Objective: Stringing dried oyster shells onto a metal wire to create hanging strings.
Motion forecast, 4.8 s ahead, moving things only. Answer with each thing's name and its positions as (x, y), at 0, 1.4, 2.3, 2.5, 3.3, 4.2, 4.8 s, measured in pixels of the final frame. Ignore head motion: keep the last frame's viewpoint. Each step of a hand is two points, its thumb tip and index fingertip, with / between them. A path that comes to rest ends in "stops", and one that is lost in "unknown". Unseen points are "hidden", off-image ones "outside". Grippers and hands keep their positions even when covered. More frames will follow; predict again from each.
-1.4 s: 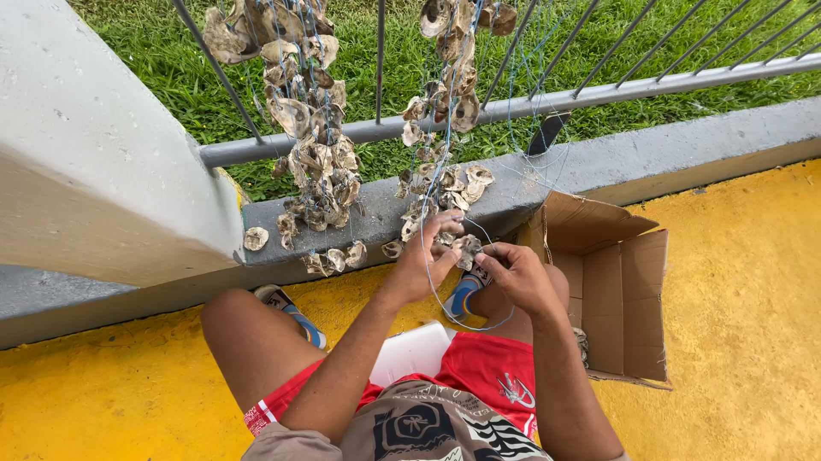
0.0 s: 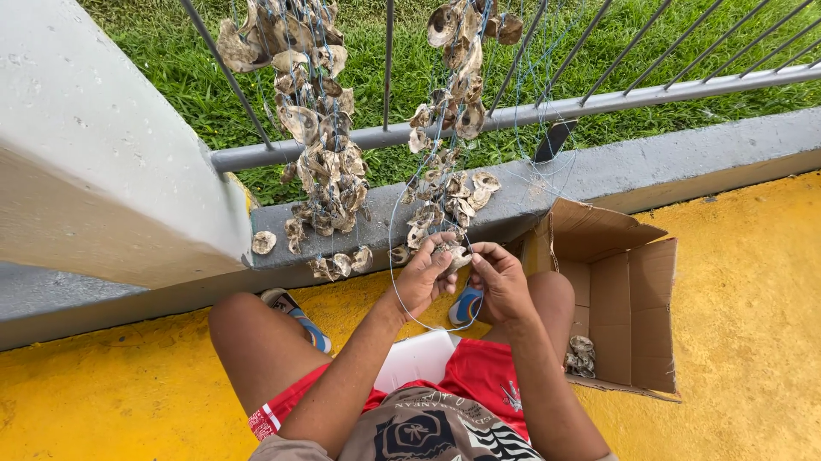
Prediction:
small grey oyster shell: (450, 256) (441, 269) (475, 274) (478, 272) (490, 274) (479, 275) (439, 289)
thin blue line strung with shells: (462, 262) (460, 295) (496, 281) (501, 282) (502, 282) (482, 294) (468, 285)
left hand: (448, 253)/(454, 239) (453, 274)/(454, 272) (479, 281)/(480, 263) (490, 279)/(483, 263) (483, 274)/(504, 263) (486, 282)/(481, 286) (450, 267)/(456, 287)
right hand: (475, 257)/(472, 249) (539, 250)/(539, 251) (501, 285)/(504, 283) (496, 290)/(500, 285) (493, 292)/(498, 288) (511, 280)/(513, 278) (604, 209)/(604, 213)

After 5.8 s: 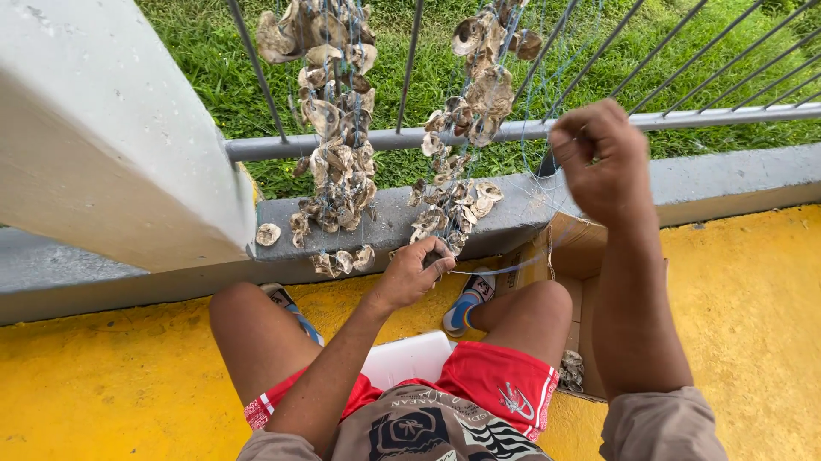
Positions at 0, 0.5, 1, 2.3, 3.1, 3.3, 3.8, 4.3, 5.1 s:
small grey oyster shell: (432, 257) (433, 238) (465, 235) (457, 230) (447, 240) (449, 243) (449, 236) (454, 227) (450, 224)
thin blue line strung with shells: (458, 271) (447, 262) (472, 255) (472, 259) (461, 264) (461, 268) (462, 271) (472, 256) (471, 244)
left hand: (455, 259)/(448, 262) (448, 238)/(442, 240) (473, 220)/(476, 230) (475, 233)/(461, 227) (455, 227)/(446, 224) (457, 229)/(458, 222) (450, 231)/(450, 223) (462, 220)/(472, 200) (466, 221)/(466, 195)
right hand: (554, 130)/(560, 130) (453, 271)/(453, 276) (466, 266)/(472, 281) (541, 146)/(524, 135) (498, 216)/(481, 208) (498, 227)/(481, 215) (624, 251)/(617, 252) (476, 309)/(474, 305) (481, 249)/(482, 248)

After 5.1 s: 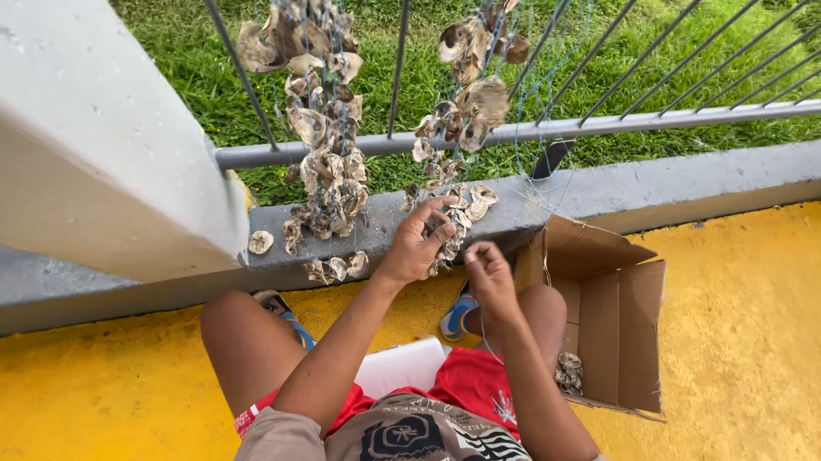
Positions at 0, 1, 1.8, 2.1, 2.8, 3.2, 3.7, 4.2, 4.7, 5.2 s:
small grey oyster shell: (440, 230) (459, 233) (443, 223) (429, 215) (442, 224) (449, 220) (448, 206) (452, 201) (454, 194) (463, 198)
thin blue line strung with shells: (462, 250) (460, 256) (449, 260) (431, 259) (451, 222) (461, 213) (466, 206) (466, 199) (470, 192) (479, 197)
left hand: (455, 227)/(456, 201) (462, 234)/(468, 221) (453, 219)/(453, 223) (439, 212)/(436, 206) (453, 229)/(453, 222) (462, 224)/(457, 217) (461, 208)/(458, 195) (463, 200)/(459, 193) (464, 191)/(451, 190) (473, 196)/(476, 191)
right hand: (473, 254)/(473, 253) (459, 268)/(458, 268) (454, 272)/(450, 273) (429, 287)/(426, 292) (459, 203)/(463, 192) (466, 202)/(480, 195) (477, 191)/(482, 187) (471, 200)/(474, 197) (468, 202)/(470, 195) (477, 212)/(479, 206)

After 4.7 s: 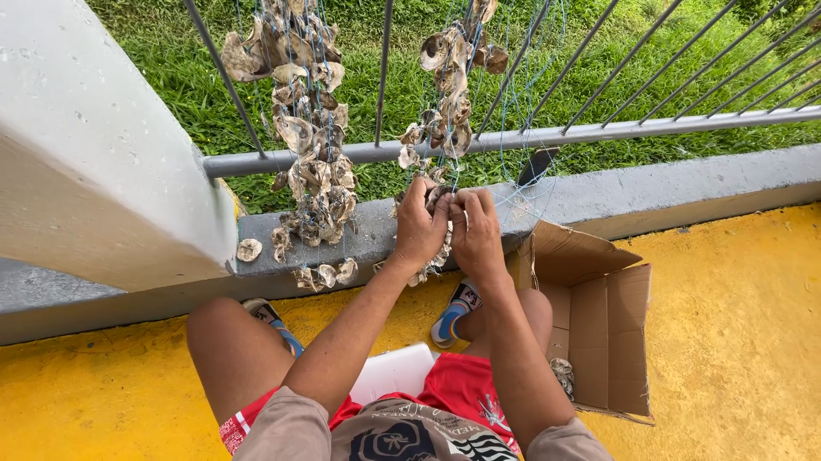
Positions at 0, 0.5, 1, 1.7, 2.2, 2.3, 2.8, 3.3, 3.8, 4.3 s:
small grey oyster shell: (439, 197) (448, 201) (458, 206) (446, 212) (442, 210) (443, 207) (451, 210) (445, 209) (441, 203) (448, 209)
thin blue line strung with shells: (454, 195) (464, 200) (470, 206) (464, 217) (456, 215) (459, 214) (465, 210) (464, 206) (453, 215) (460, 205)
left hand: (449, 194)/(436, 194) (458, 199)/(461, 193) (461, 200)/(468, 204) (461, 213)/(458, 212) (454, 207)/(452, 209) (455, 203)/(457, 205) (458, 197)/(461, 202) (459, 208)/(457, 205) (449, 210)/(459, 193) (454, 217)/(464, 201)
right hand: (453, 204)/(454, 198) (462, 215)/(465, 208) (462, 222)/(465, 216) (467, 223)/(463, 218) (455, 219)/(453, 213) (460, 216)/(460, 214) (467, 214)/(455, 214) (473, 209)/(470, 209) (451, 220)/(445, 217) (463, 206)/(459, 206)

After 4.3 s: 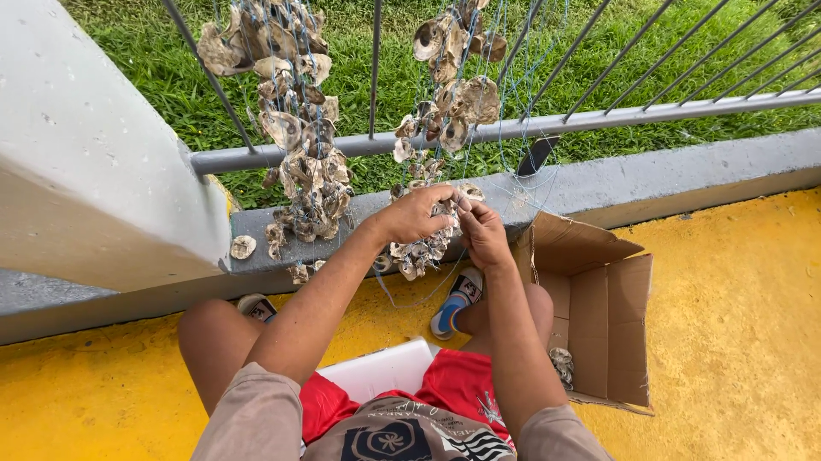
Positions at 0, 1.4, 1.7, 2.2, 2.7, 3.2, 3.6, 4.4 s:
small grey oyster shell: (445, 211) (434, 209) (428, 207) (423, 205) (422, 205) (422, 205) (422, 205) (417, 217)
thin blue line strung with shells: (458, 207) (456, 206) (435, 225) (431, 230) (422, 252) (418, 261) (424, 246) (429, 229)
left hand: (451, 221)/(462, 204) (442, 222)/(451, 205) (437, 213)/(439, 201) (435, 218)/(432, 196) (428, 235)/(430, 233) (412, 245)/(416, 244) (421, 253)/(425, 253) (423, 217)/(425, 219)
right hand: (461, 207)/(456, 207) (462, 207)/(459, 208) (435, 225)/(431, 227) (436, 230)/(431, 233) (422, 265)/(422, 271) (424, 269)/(418, 263) (441, 230)/(434, 229) (437, 232)/(431, 232)

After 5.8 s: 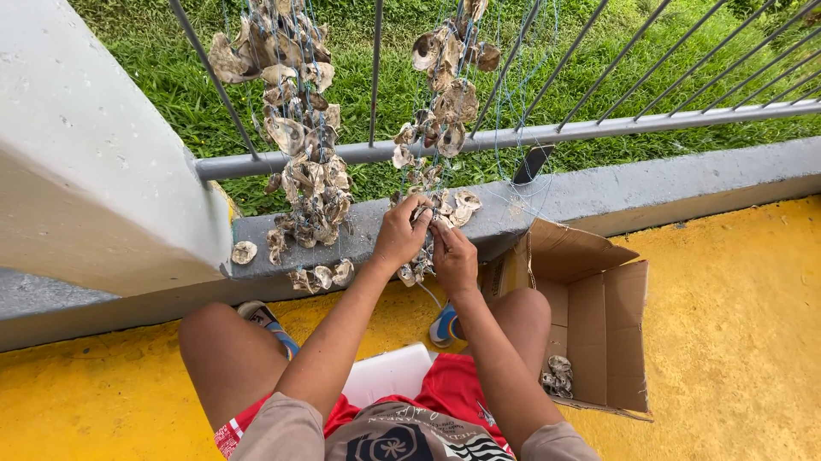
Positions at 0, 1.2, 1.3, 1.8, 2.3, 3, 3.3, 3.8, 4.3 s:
small grey oyster shell: (422, 214) (428, 207) (426, 207) (427, 200) (426, 200) (400, 184) (390, 178) (375, 169) hidden
thin blue line strung with shells: (431, 225) (436, 222) (436, 223) (432, 220) (426, 241) (404, 266) (402, 269) (356, 228) (405, 263)
left hand: (429, 212)/(427, 205) (439, 209)/(440, 197) (438, 208)/(440, 199) (441, 202)/(435, 197) (425, 198)/(421, 181) (406, 275)/(411, 273) (400, 266)/(406, 269) (361, 237)/(364, 241) (409, 258)/(409, 259)
right hand: (434, 229)/(433, 221) (439, 221)/(444, 228) (439, 221)/(443, 227) (434, 221)/(437, 228) (431, 244)/(429, 248) (404, 261)/(399, 262) (406, 262)/(401, 264) (420, 308)/(415, 314) (398, 298)/(395, 300)

